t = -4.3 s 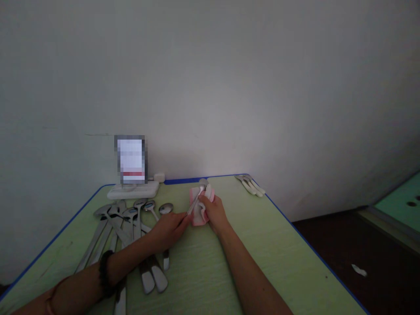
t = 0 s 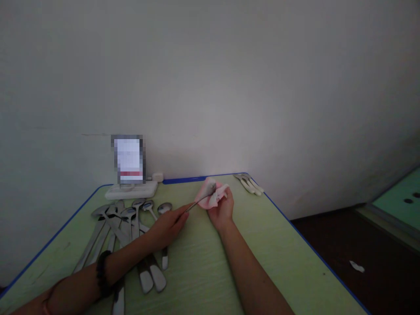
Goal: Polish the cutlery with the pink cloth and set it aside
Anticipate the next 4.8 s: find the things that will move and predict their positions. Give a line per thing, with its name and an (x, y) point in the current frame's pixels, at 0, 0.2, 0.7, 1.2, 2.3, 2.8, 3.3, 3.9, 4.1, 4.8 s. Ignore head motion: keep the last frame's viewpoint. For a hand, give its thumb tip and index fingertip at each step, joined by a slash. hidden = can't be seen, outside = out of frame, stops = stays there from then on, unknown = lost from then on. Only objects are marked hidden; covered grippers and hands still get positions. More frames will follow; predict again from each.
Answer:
steel spoon: (193, 205) (193, 203) (192, 200) (196, 206) (196, 208) (196, 208) (195, 213) (196, 209) (198, 207) (201, 202)
pink and white cloth: (211, 194) (210, 194) (208, 198) (207, 198) (205, 200) (205, 200) (205, 199) (204, 202) (209, 196) (214, 194)
left hand: (188, 213)/(196, 205) (185, 209)/(192, 200) (184, 205)/(191, 199) (189, 214)/(195, 202) (188, 219)/(195, 204) (189, 220)/(195, 204) (190, 224)/(197, 208) (192, 223)/(197, 205) (192, 218)/(196, 204) (191, 214)/(195, 216)
right hand: (224, 185)/(217, 185) (222, 185)/(216, 189) (217, 185)/(211, 185) (205, 189)/(206, 188) (205, 192)/(203, 191) (205, 191)/(203, 190) (205, 194)/(207, 188) (205, 188)/(203, 191) (211, 186)/(209, 187) (218, 182)/(216, 185)

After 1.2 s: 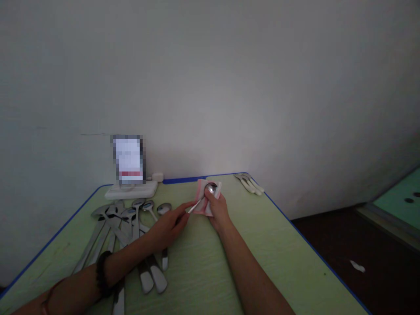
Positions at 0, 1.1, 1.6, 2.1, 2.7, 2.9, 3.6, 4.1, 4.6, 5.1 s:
pink and white cloth: (207, 198) (205, 200) (206, 200) (205, 199) (204, 202) (209, 196) (214, 194) (206, 196) (198, 200) (197, 202)
left hand: (189, 214)/(195, 202) (188, 219)/(195, 204) (189, 220)/(195, 204) (190, 224)/(197, 208) (192, 223)/(197, 205) (192, 218)/(196, 204) (191, 214)/(195, 217) (191, 212)/(194, 220) (191, 211)/(191, 224) (192, 214)/(190, 230)
right hand: (205, 189)/(206, 188) (205, 191)/(203, 191) (205, 191)/(203, 190) (205, 194)/(207, 188) (205, 188)/(203, 191) (211, 186)/(209, 187) (218, 182)/(216, 184) (208, 184)/(207, 192) (201, 187)/(198, 197) (197, 192)/(199, 199)

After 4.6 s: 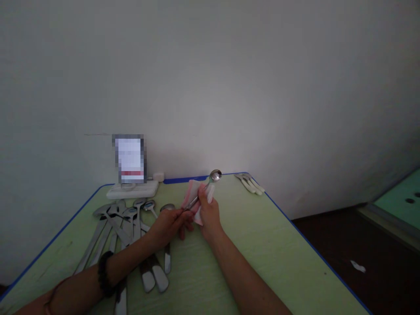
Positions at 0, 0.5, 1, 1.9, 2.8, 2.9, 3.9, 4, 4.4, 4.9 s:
steel spoon: (198, 199) (196, 203) (200, 206) (194, 206) (194, 205) (194, 206) (195, 210) stops
pink and white cloth: (198, 200) (197, 202) (213, 197) (209, 197) (208, 200) (209, 200) (210, 204) stops
right hand: (201, 188)/(198, 198) (197, 192)/(199, 199) (215, 186)/(216, 186) (209, 195)/(211, 188) (214, 183)/(206, 188) (213, 183)/(207, 189) (210, 185)/(207, 193) stops

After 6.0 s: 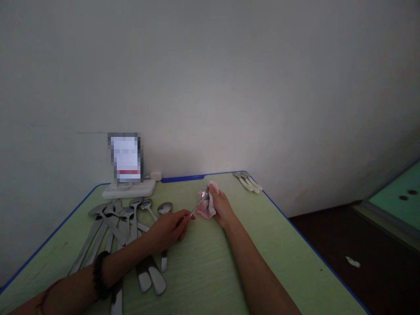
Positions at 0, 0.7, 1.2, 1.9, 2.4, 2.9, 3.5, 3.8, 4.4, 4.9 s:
steel spoon: (194, 210) (190, 212) (194, 214) (193, 210) (193, 209) (194, 209) (192, 209) (190, 207) (185, 202) (184, 204)
pink and white cloth: (207, 202) (200, 199) (199, 198) stops
left hand: (190, 217)/(193, 223) (191, 215)/(192, 225) (195, 220)/(190, 230) (194, 218)/(189, 228) (193, 217)/(188, 227) (193, 215)/(190, 226) (193, 217)/(190, 225) (190, 212)/(190, 222) (185, 204)/(188, 203) (184, 207)/(188, 193)
right hand: (210, 184)/(207, 192) (204, 180)/(196, 190) (199, 177)/(194, 188) (198, 178)/(194, 187) (199, 177)/(194, 187) (200, 179)/(194, 187) (198, 178)/(193, 187) (199, 178)/(193, 187) (202, 177)/(190, 182) (200, 178)/(190, 183)

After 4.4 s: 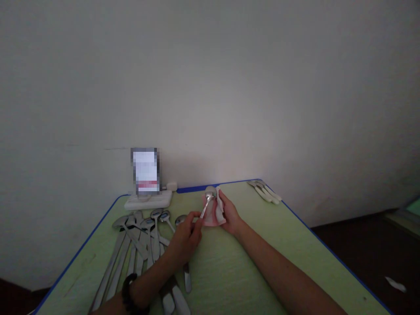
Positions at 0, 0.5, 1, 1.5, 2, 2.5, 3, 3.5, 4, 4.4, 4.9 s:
steel spoon: (202, 215) (202, 217) (201, 221) (203, 223) stops
left hand: (203, 218)/(205, 216) (202, 221)/(204, 206) (205, 227)/(205, 206) (206, 232)/(205, 207) (206, 232)/(204, 207) (206, 232)/(204, 206) (205, 235)/(209, 211) stops
right hand: (217, 189)/(206, 194) (216, 190)/(206, 195) (212, 193)/(210, 197) (210, 195)/(206, 199) (209, 196)/(207, 199) (209, 195)/(206, 198) (213, 190)/(209, 196) stops

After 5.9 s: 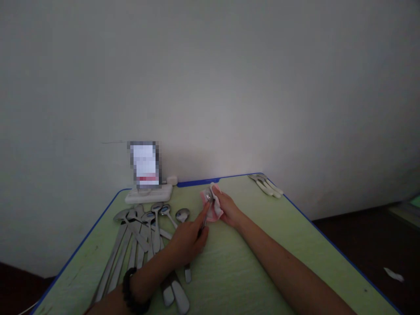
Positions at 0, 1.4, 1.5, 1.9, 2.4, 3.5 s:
steel spoon: (205, 219) (203, 213) (203, 212) (202, 211) (203, 212) (202, 208)
pink and white cloth: (212, 204) (216, 193) (216, 193) (214, 195) stops
left hand: (206, 228)/(208, 203) (203, 218)/(207, 210) (203, 217)/(205, 207) stops
right hand: (212, 185)/(208, 192) (228, 181)/(217, 182) (230, 181)/(218, 181) (218, 184)/(214, 184) (211, 189)/(212, 188) (222, 182)/(210, 184)

